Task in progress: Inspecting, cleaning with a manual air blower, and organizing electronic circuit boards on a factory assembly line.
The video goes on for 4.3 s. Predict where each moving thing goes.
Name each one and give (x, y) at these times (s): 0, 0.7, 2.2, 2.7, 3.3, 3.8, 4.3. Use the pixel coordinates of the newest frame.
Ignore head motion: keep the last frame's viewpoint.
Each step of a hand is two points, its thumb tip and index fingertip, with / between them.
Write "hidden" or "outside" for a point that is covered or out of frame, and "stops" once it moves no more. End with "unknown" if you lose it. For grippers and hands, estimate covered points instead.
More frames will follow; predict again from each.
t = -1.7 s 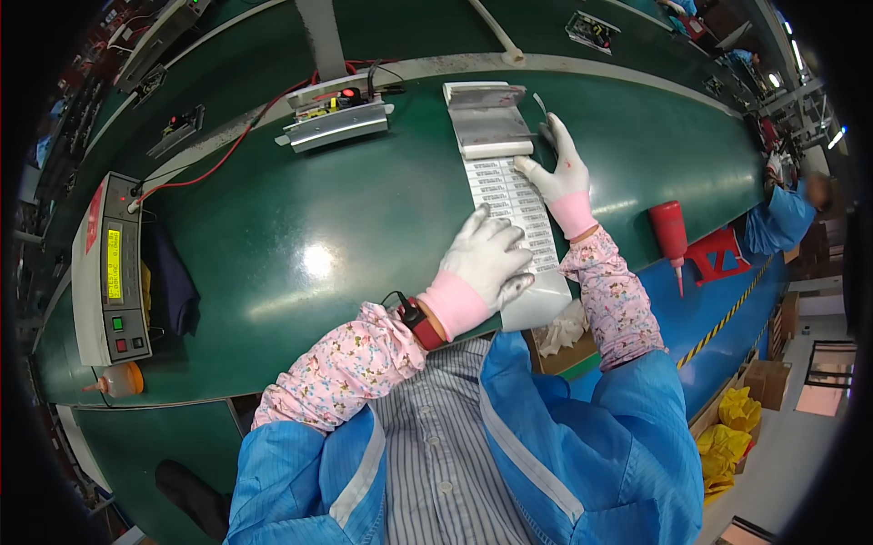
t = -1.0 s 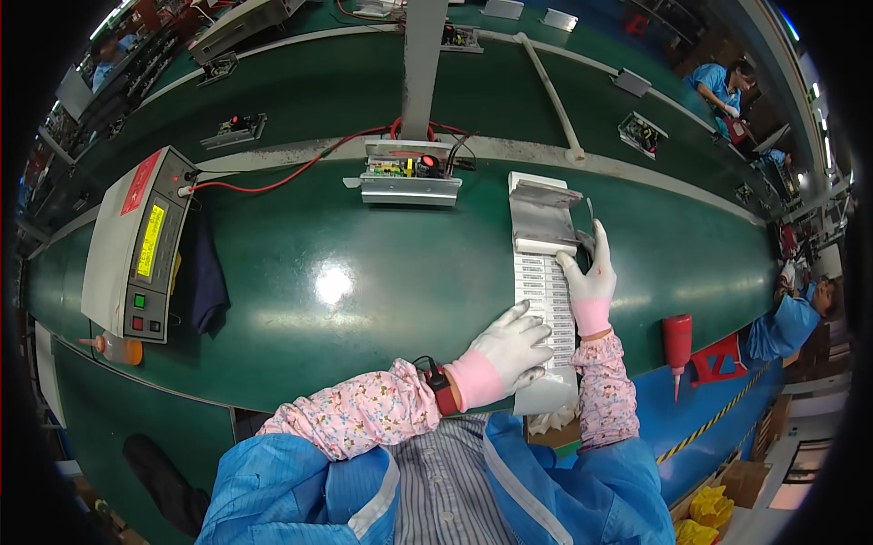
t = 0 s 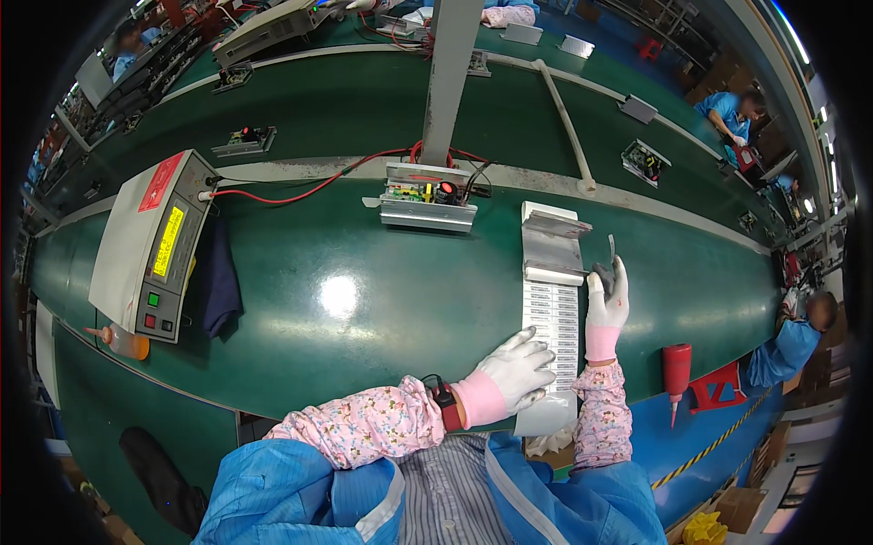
circuit board in aluminium housing: (645, 162) (645, 162) (645, 162) (645, 162) (645, 162) (645, 162) (603, 146)
small barcode sticker: (612, 244) (592, 255) (586, 261) (586, 260) (586, 260) hidden hidden
right hand: (593, 280)/(613, 258) (595, 279)/(603, 265) (600, 279)/(598, 269) (600, 279)/(597, 269) (601, 279)/(599, 269) (616, 180)/(633, 165) (618, 154)/(626, 125)

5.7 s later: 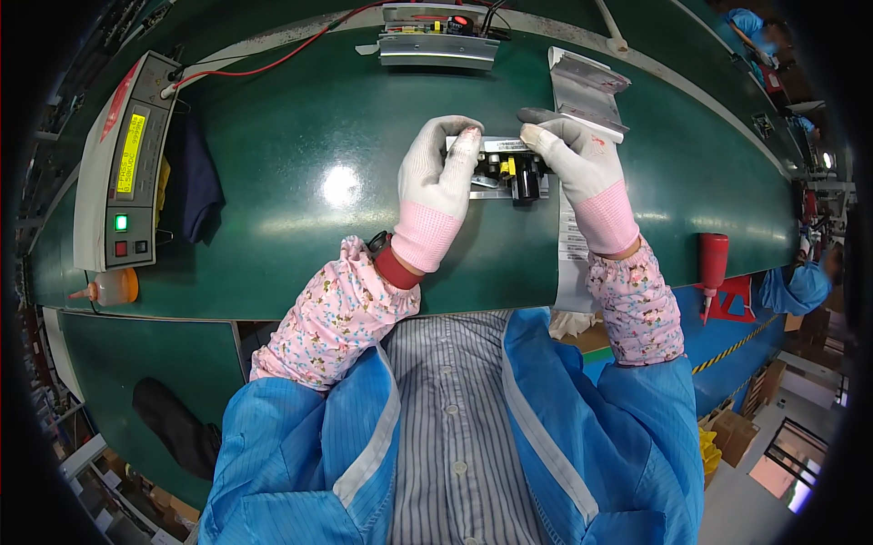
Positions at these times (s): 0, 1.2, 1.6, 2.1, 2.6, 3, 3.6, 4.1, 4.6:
circuit board in aluminium housing: (502, 168) (499, 171) (543, 142) (535, 129) (523, 139) (506, 138) stops
red squeeze bottle: (712, 262) (712, 262) (712, 262) (712, 251) (727, 208) (636, 210) (635, 212) (686, 241) (661, 233)
left hand: (473, 138)/(475, 133) (465, 128)/(464, 115) (518, 160)/(513, 125) (503, 174)/(509, 142) (512, 187)/(504, 137) (514, 189)/(514, 149) (518, 189)/(511, 141) (506, 161)/(501, 125) (507, 161)/(502, 126)
right hand: (526, 129)/(523, 138) (562, 169)/(568, 123) (571, 150)/(568, 118) (695, 253)/(726, 245) (718, 214)/(715, 166) (576, 231)/(653, 171) (576, 230)/(645, 171) (676, 251)/(688, 194) (618, 236)/(675, 200)

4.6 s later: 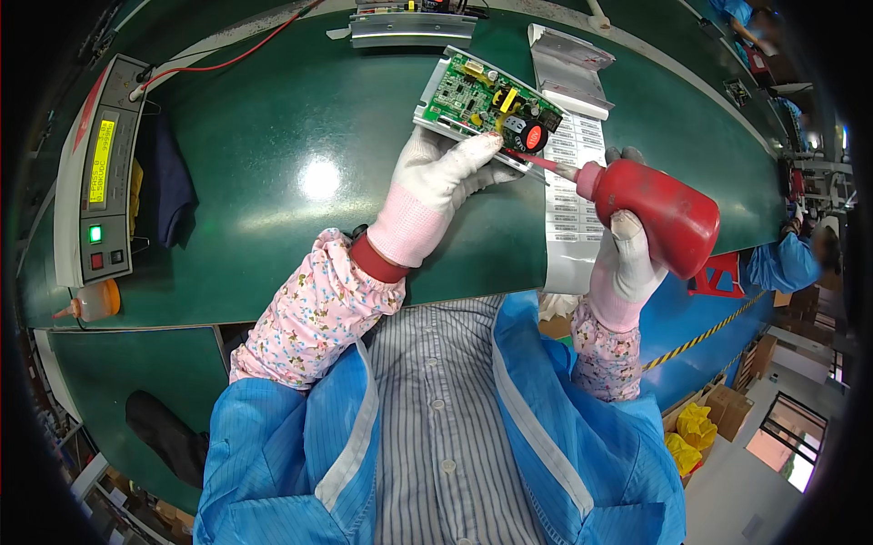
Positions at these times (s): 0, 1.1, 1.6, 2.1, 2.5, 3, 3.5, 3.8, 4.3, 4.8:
circuit board in aluminium housing: (488, 110) (488, 103) (494, 144) (502, 148) (489, 141) (485, 158) (459, 180) (472, 192) (485, 212) (491, 170)
red squeeze bottle: (655, 211) (649, 202) (733, 232) (701, 218) (695, 248) (708, 200) (676, 165) (684, 171) (689, 163) (710, 220)
left hand: (489, 140)/(483, 105) (474, 135)/(476, 99) (487, 212)/(490, 89) (504, 218)/(492, 84) (470, 208)/(488, 137) (439, 131)/(493, 117) (436, 104)/(479, 131) (464, 129)/(500, 158) (480, 150)/(496, 172) (473, 120)/(487, 127)
right hand: (609, 215)/(667, 178) (631, 207)/(642, 168) (741, 259)/(721, 182) (667, 222)/(713, 178) (651, 239)/(719, 206) (693, 192)/(700, 171) (661, 180)/(665, 134) (658, 185)/(671, 132) (665, 172)/(674, 139) (701, 219)/(704, 217)

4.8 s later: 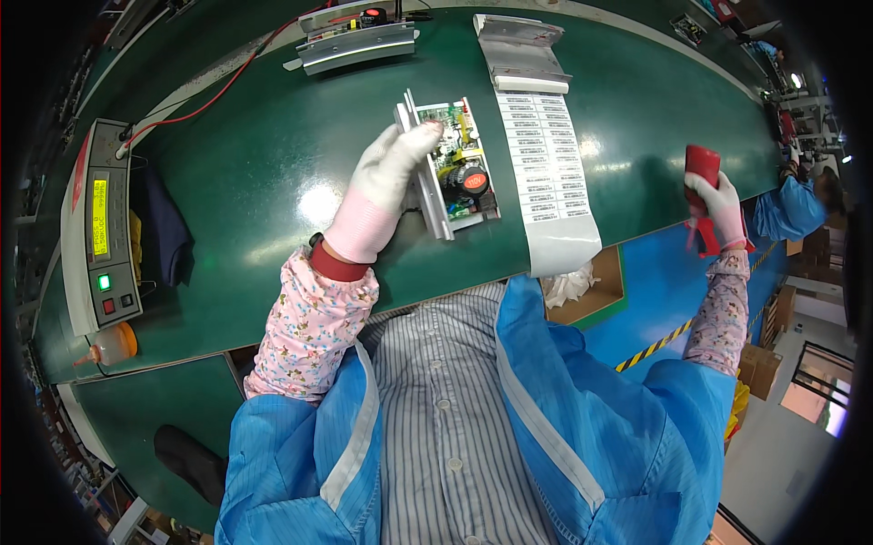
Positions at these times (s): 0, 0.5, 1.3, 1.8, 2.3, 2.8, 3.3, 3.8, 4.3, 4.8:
circuit board in aluminium housing: (355, 40) (355, 40) (347, 27) (255, 14) (181, 64) stops
circuit board in aluminium housing: (452, 163) (438, 181) (438, 181) (438, 181) (432, 166) (407, 126) (405, 126) (369, 34) (359, 35) (359, 35)
black test lead: (398, 8) (398, 8) (449, 4) (441, 53) (443, 58) (474, 88) (456, 88) (404, 2) stops
left hand: (425, 120)/(447, 124) (379, 116)/(355, 99) (358, 42)/(344, 16) (261, 22)/(254, 3) (415, 197)/(412, 171) (418, 159)/(410, 150) (418, 159)/(409, 149) (363, 49)/(361, 37) (174, 148)/(144, 130) (134, 254)/(110, 246)
right hand: (691, 177)/(696, 176) (638, 119)/(650, 95) (436, 35)/(443, 34) (431, 76)/(433, 75) (441, 74)/(448, 76) (463, 103)/(472, 112) (451, 102)/(468, 105) (483, 109)/(479, 92) (488, 113)/(482, 95) (500, 112)/(494, 91)

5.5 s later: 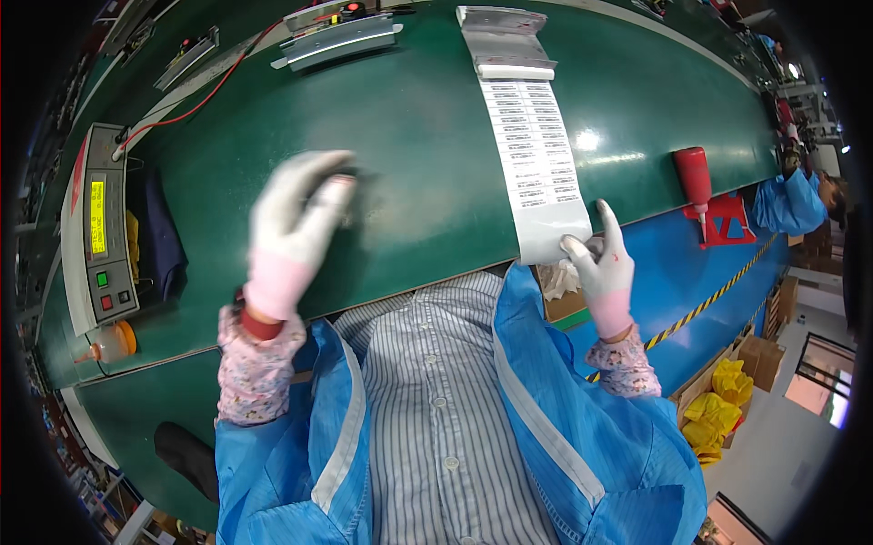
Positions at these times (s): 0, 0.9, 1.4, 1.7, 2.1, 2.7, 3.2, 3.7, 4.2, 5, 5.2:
barcode label sheet: (535, 157) (541, 151) (549, 147) (576, 142) (569, 119) (575, 99) (564, 89) (547, 88) (573, 90) (540, 160) (537, 155)
dark blue cloth: (160, 238) (160, 238) (160, 238) (160, 238) (234, 141) (412, 114) (488, 178) (609, 162) (328, 96) (187, 173) (154, 207)
small barcode sticker: hidden (573, 180) (599, 120) (629, 94) (612, 75) (610, 40) (607, 30) (610, 34) (612, 38) (583, 149) (614, 156)
left hand: (342, 192)/(342, 160) (535, 192)/(544, 178) (542, 190)/(551, 164) (225, 175)/(193, 158) (261, 157)/(249, 144) (442, 130)/(440, 115) (560, 191)/(555, 184) (598, 206)/(598, 194) (324, 137)/(326, 95) (179, 216)/(175, 178) (163, 235)/(154, 209)
right hand: (575, 237)/(599, 210) (589, 200)/(592, 174) (598, 177)/(615, 139) (615, 145)/(622, 113) (612, 120)/(616, 92) (615, 87)/(617, 62) (598, 67)/(591, 37) (583, 64)/(578, 39) (604, 74)/(592, 47) (567, 217)/(592, 163) (573, 242)/(601, 189)

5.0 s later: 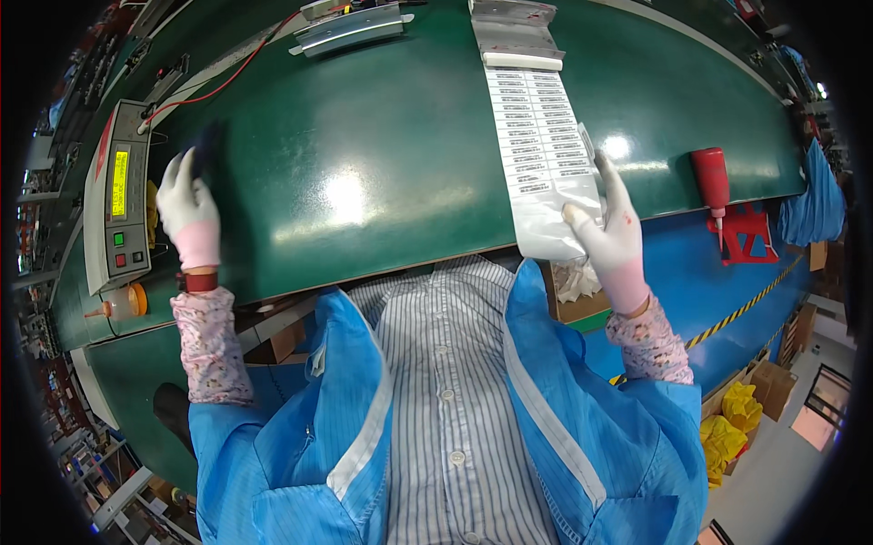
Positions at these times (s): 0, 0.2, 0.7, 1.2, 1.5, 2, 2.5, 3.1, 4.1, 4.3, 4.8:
circuit board in aluminium housing: outside outside outside outside outside outside (408, 120) (415, 112) (431, 112) (423, 111) (420, 83)
dark blue cloth: (206, 150) (175, 181) (178, 209) stops
small barcode sticker: (587, 140) (620, 149) (565, 144) outside outside hidden hidden (428, 93) (429, 93) (425, 90) hidden
left hand: (196, 190)/(195, 154) (181, 208)/(174, 183) (514, 176)/(520, 142) (526, 198)/(531, 170) (525, 198)/(535, 170) (524, 195)/(536, 168) (356, 80)/(347, 56) (395, 100)/(402, 92) (386, 91)/(386, 82) (382, 89)/(381, 79) (421, 122)/(430, 98)
right hand: (568, 208)/(597, 156) (574, 235)/(608, 183) (557, 216)/(579, 156) outside outside outside (428, 102)/(385, 48) (448, 73)/(455, 83) (501, 104)/(483, 64) (493, 96)/(490, 59) (518, 94)/(530, 54)

